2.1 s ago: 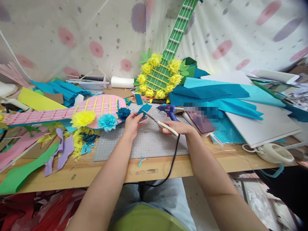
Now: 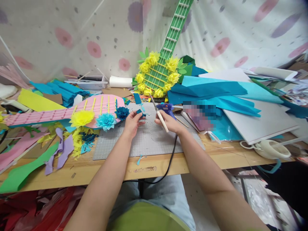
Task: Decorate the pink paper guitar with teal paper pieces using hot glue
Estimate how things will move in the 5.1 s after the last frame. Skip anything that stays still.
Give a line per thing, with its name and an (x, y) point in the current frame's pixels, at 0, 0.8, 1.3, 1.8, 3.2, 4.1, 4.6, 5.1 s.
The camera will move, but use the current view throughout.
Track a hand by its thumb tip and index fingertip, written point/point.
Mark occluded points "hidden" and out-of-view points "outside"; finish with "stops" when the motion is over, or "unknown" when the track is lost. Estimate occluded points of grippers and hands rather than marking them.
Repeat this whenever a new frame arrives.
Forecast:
white-handled scissors: (158, 114) (149, 120) (149, 120) (149, 121) (158, 121) (155, 121) (157, 117) (158, 110)
small teal paper piece: (141, 114) (137, 111) (137, 111) (138, 111) (142, 115) (142, 117) (144, 115) (150, 121)
left hand: (143, 113)/(139, 113) (141, 110)/(140, 110) (141, 110)/(140, 110) (139, 109)/(137, 110) (145, 113)/(142, 113) (144, 115)/(141, 115) (147, 115)/(143, 114) (153, 120)/(152, 118)
right hand: (151, 121)/(157, 120) (144, 126)/(152, 123) (145, 126)/(152, 123) (145, 126)/(152, 124) (155, 127)/(162, 126) (151, 128)/(157, 126) (151, 121)/(157, 123) (152, 120)/(152, 116)

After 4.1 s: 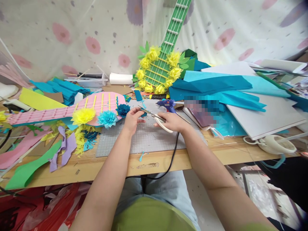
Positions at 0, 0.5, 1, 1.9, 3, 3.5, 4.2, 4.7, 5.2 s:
white-handled scissors: (157, 118) (158, 114) (159, 106) (156, 116) (158, 110) (165, 107) (153, 118) stops
small teal paper piece: (143, 114) (145, 112) (152, 118) (144, 113) (151, 116) (150, 111) (142, 110) stops
left hand: (145, 112)/(142, 111) (148, 111)/(144, 111) (154, 117)/(154, 114) (146, 110)/(143, 110) (151, 116)/(148, 114) (152, 112)/(149, 112) (141, 106)/(138, 108) stops
right hand: (153, 125)/(158, 123) (152, 118)/(159, 119) (154, 117)/(154, 113) (152, 121)/(159, 120) (152, 114)/(151, 118) (151, 112)/(159, 111) (147, 123)/(153, 123) (146, 122)/(153, 124) (147, 123)/(157, 124)

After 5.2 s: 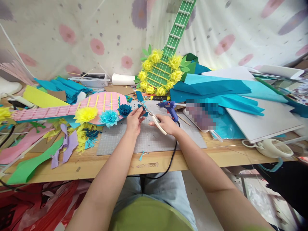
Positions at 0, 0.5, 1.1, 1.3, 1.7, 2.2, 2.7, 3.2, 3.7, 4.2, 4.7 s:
white-handled scissors: (154, 118) (160, 119) (160, 120) (160, 120) (162, 120) (162, 121) (158, 118) (155, 117) (155, 117) (159, 118) (160, 119)
small teal paper piece: (143, 110) (145, 111) (145, 111) (146, 112) (146, 113) (145, 114) (145, 113) (145, 113) (144, 113) (146, 114) (146, 116)
left hand: (144, 107)/(141, 108) (147, 109)/(144, 109) (148, 110)/(145, 111) (148, 111)/(145, 112) (148, 113)/(145, 113) (149, 115)/(145, 115) (147, 110)/(144, 110) (146, 108)/(144, 108) (145, 107)/(144, 107) (149, 113)/(146, 113) (150, 116)/(147, 116)
right hand: (148, 123)/(157, 124) (154, 125)/(162, 124) (154, 125)/(162, 124) (155, 125)/(162, 125) (157, 126)/(163, 126) (158, 125)/(166, 126) (154, 124)/(159, 121) (151, 122)/(159, 120) (151, 121)/(158, 121) (155, 124)/(161, 122) (157, 124)/(164, 123)

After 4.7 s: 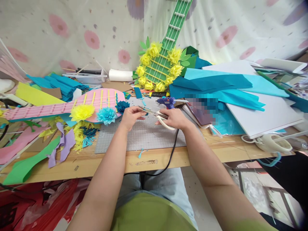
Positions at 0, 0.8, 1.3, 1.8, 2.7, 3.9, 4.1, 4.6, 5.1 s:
white-handled scissors: (158, 116) (161, 111) (160, 106) (160, 111) (158, 113) (159, 118) (159, 118) (156, 113) (160, 115)
small teal paper piece: (144, 113) (145, 111) (150, 114) (152, 113) (153, 119) (143, 117) (145, 117) (143, 113) (148, 112)
left hand: (148, 113)/(146, 113) (150, 113)/(147, 113) (153, 114)/(150, 115) (151, 118)/(154, 110) (154, 118)/(153, 117) (147, 117)/(146, 116) (147, 117)/(146, 116) (144, 113)/(142, 113) (148, 112)/(146, 111)
right hand: (155, 121)/(162, 119) (153, 117)/(160, 115) (150, 117)/(156, 112) (155, 118)/(157, 114) (155, 119)/(154, 118) (159, 123)/(165, 120) (158, 122)/(165, 121) (157, 119)/(161, 116) (148, 113)/(151, 109)

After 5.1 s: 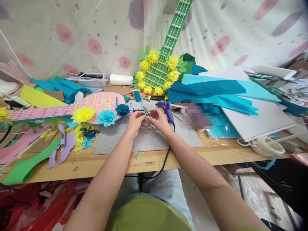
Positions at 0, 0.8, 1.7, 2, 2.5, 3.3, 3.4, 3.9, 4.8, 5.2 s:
small teal paper piece: (146, 115) (86, 91) (77, 95) (102, 99) (116, 106) (118, 113) (117, 113) (114, 114) stops
pink paper guitar: (91, 108) (91, 108) (87, 108) (96, 117) (98, 120) (99, 122) (100, 120) stops
left hand: (147, 115)/(145, 114) (86, 91)/(84, 89) (77, 97)/(75, 94) (103, 100)/(101, 98) (116, 107)/(116, 103) (120, 114)/(118, 111) (119, 115)/(116, 112) (117, 115)/(113, 113) stops
right hand: (146, 116)/(150, 112) (148, 116)/(149, 114) (122, 108)/(123, 101) (132, 116)/(134, 107) (137, 123)/(128, 116) (141, 123)/(130, 117) (145, 120)/(136, 115) (159, 117)/(154, 115) (161, 115)/(164, 112) (161, 113)/(164, 113)

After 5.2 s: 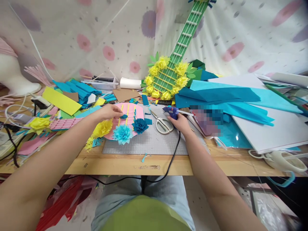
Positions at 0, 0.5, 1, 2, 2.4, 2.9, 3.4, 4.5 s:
small teal paper piece: (124, 117) (126, 116) (124, 117) (136, 111) (143, 113) (143, 113) (146, 113) (149, 111)
blue hot glue gun: (172, 112) (172, 112) (172, 112) (170, 113) (165, 115) (165, 115) (169, 111) (178, 111)
left hand: (126, 117)/(122, 115) (126, 118)/(120, 115) (125, 116)/(120, 115) (137, 113)/(135, 113) (143, 114)/(140, 115) (144, 115)/(141, 115) (146, 115)/(145, 114) (146, 116)/(153, 101)
right hand: (168, 117)/(171, 117) (168, 116)/(170, 117) (169, 117)/(171, 117) (165, 116)/(166, 121) (161, 120)/(161, 119) (161, 120)/(161, 119) (165, 115)/(165, 115) (152, 114)/(154, 109)

